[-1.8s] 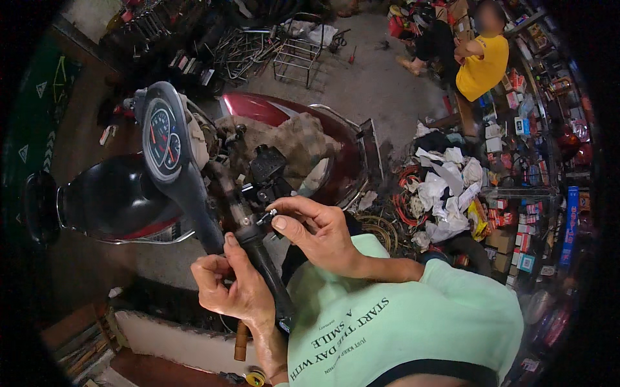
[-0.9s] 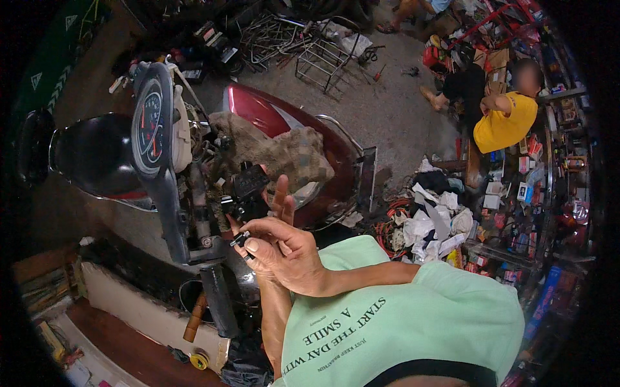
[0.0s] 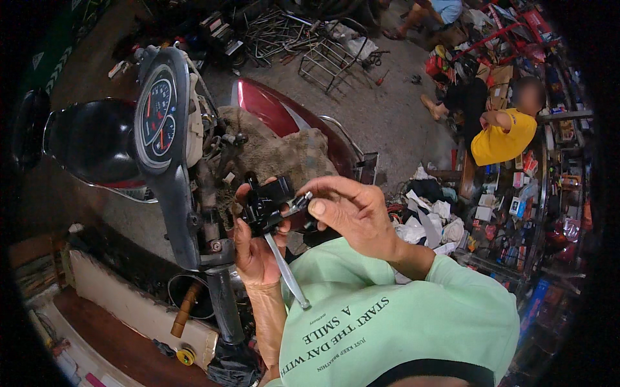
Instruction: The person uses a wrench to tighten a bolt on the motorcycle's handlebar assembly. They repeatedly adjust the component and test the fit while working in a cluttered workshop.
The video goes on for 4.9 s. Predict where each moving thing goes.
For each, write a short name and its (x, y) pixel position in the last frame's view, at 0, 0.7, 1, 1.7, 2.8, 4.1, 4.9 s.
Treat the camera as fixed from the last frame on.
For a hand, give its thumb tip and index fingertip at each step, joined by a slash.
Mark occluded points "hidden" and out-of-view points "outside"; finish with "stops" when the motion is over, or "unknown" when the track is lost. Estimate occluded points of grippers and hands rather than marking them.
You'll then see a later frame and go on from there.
black brake master cylinder with silver lever: (265, 205) (294, 215) (320, 213) (321, 210) (265, 229) (267, 242) (258, 234)
small black clamp bracket with bolts: (298, 203) (318, 163) (326, 161) (316, 170) (220, 187) (194, 220) hidden
left hand: (233, 222)/(244, 189) (295, 241)/(273, 195) (334, 241)/(295, 197) (327, 239)/(291, 200) (250, 244)/(242, 211) (223, 236)/(255, 202) (229, 235)/(239, 212)
right hand: (313, 207)/(299, 191) (328, 162)/(318, 152) (338, 160)/(324, 149) (327, 165)/(313, 158) (232, 195)/(224, 179) (216, 228)/(201, 212) (231, 214)/(222, 203)

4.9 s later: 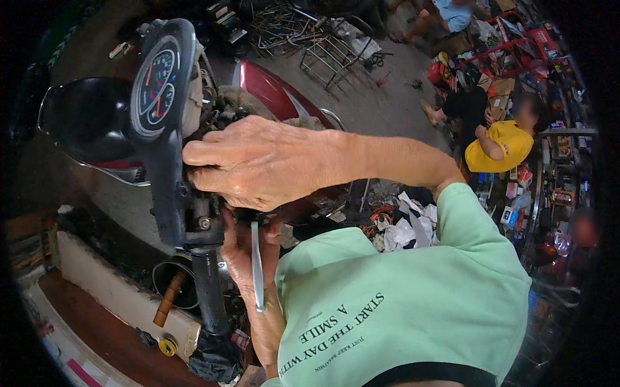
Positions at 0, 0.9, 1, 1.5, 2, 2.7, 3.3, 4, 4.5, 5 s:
black brake master cylinder with silver lever: (252, 215) (240, 203) (239, 201) (253, 189) (260, 190) (265, 197) (248, 196) (232, 193) (231, 192) (242, 211)
left hand: (219, 218)/(231, 195) (216, 230)/(223, 202) (216, 229)/(221, 201) (214, 225)/(222, 191) (236, 234)/(222, 200) (246, 234)/(239, 205) (235, 231)/(237, 194) (223, 233)/(237, 194) (230, 227)/(225, 200) (247, 237)/(239, 215)
right hand: (224, 193)/(216, 181) (209, 183)/(195, 176) (202, 181)/(192, 176) (200, 187)/(199, 178) (208, 190)/(204, 182) (213, 187)/(204, 184) (273, 201)/(223, 177) (261, 200)/(199, 187) (250, 204)/(208, 186) (269, 224)/(192, 192)

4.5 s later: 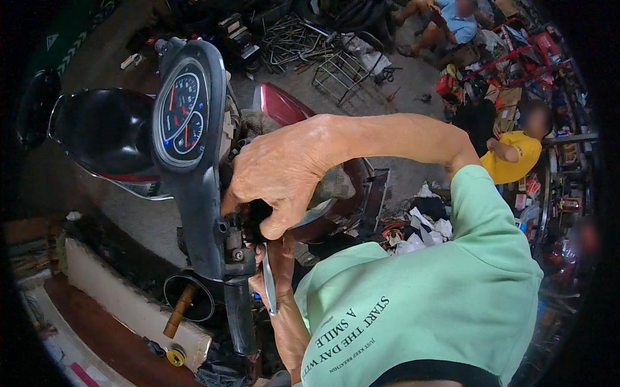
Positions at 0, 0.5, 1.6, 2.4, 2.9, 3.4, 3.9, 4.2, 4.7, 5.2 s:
black brake master cylinder with silver lever: (256, 218) (266, 236) (254, 225) (258, 234) (263, 232) (265, 232) (262, 231) (268, 230) (272, 231) (277, 229)
black handlebar cover with speedometer: (189, 135) (189, 135) (189, 135) (189, 135) (189, 135) (176, 127) (167, 129) (169, 128) (191, 119) (189, 121)
left hand: (253, 250)/(248, 224) (269, 259)/(261, 238) (266, 228)/(248, 209) (256, 227)/(246, 210) (176, 270)/(173, 261) (214, 275)/(210, 274) (192, 271)/(188, 260) (218, 295)/(200, 276) (304, 295)/(254, 247) (305, 268)/(240, 223)
right hand: (278, 232)/(233, 212) (295, 250)/(218, 218) (251, 229)/(233, 209) (251, 234)/(233, 215) (251, 236)/(228, 219) (246, 238)/(213, 223) (239, 239)/(206, 226) (241, 240)/(208, 227) (240, 240)/(208, 226) (241, 239)/(220, 224)

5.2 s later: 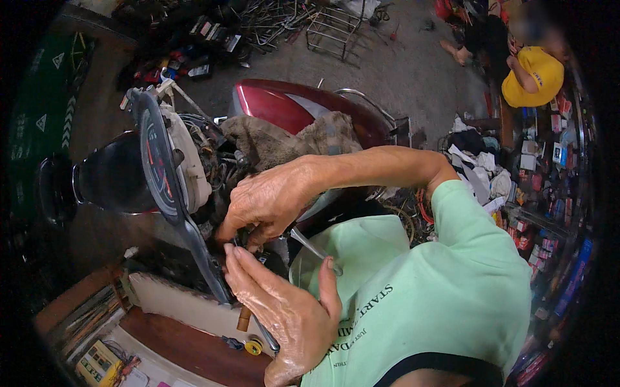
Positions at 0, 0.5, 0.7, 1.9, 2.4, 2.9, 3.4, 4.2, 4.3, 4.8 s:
black brake master cylinder with silver lever: (287, 232) (291, 231) (293, 232) (313, 245) (279, 210) (292, 205) (285, 206) (249, 218) (249, 218) (267, 210)
black handlebar cover with speedometer: (163, 179) (160, 179) (159, 180) (157, 176) (154, 178) (156, 178) (155, 175) (142, 173) stops
left hand: (320, 266)/(238, 249) (274, 238)/(207, 213) (262, 246)/(203, 212) (253, 252)/(197, 217) (252, 258)/(209, 217) (248, 256)/(207, 210) (245, 265)/(214, 202) (251, 291)/(200, 209) (251, 292)/(210, 208) (250, 274)/(243, 205)
right hand: (254, 252)/(233, 243) (258, 239)/(244, 228) (260, 241)/(238, 232) (261, 243)/(253, 230) (284, 219)/(278, 222) (297, 250)/(275, 218) (286, 240)/(267, 192) (234, 252)/(243, 191) (227, 252)/(230, 200) (231, 249)/(230, 218)

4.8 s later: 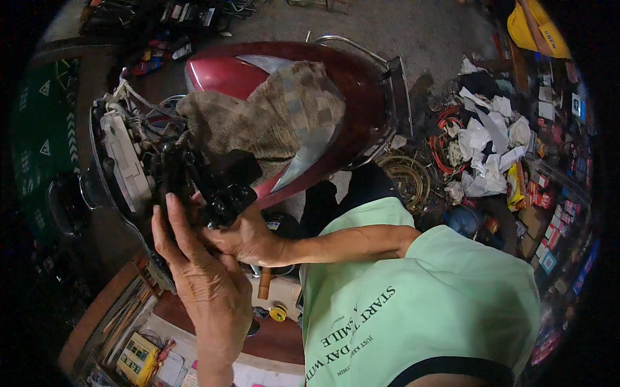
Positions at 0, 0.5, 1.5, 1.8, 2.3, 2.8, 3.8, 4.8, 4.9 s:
black brake master cylinder with silver lever: (227, 186) (228, 182) (232, 181) (229, 180) (229, 189) (233, 186) (242, 200) stops
left hand: (209, 258)/(169, 196) (216, 258)/(200, 204) (161, 246)/(160, 237) (161, 247)/(160, 238) (164, 245)/(159, 233) (169, 246)/(161, 230) (167, 244)/(161, 230) stops
right hand: (194, 233)/(189, 202) (196, 233)/(192, 202) (201, 224)/(199, 197) (198, 226)/(196, 197) (215, 236)/(201, 209) (229, 202)/(229, 239) (253, 184)/(226, 225) (252, 238)/(248, 182) (250, 234)/(247, 180)

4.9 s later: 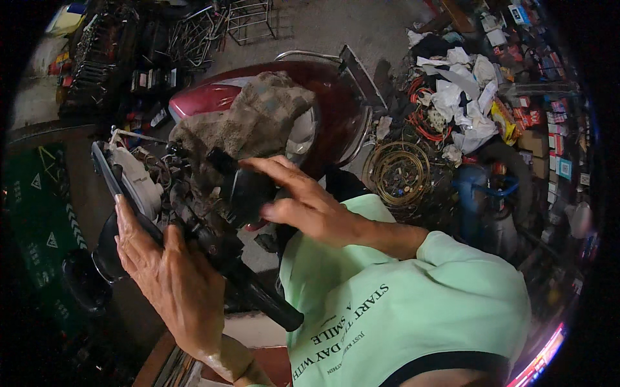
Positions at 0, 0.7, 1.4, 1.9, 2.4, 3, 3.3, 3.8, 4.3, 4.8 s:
black brake master cylinder with silver lever: (246, 190) (228, 179) (215, 193) (226, 190) (220, 202) (213, 205) (217, 201) (210, 195) (203, 189) (201, 190)
right hand: (262, 215)/(246, 170) (237, 193)/(226, 185) (225, 213)/(216, 201) (231, 211)/(220, 199) (225, 223)/(213, 204) (216, 229)/(209, 210) (222, 223)/(218, 219) (219, 209)/(213, 198) (216, 203)/(206, 195) (212, 208)/(205, 197)

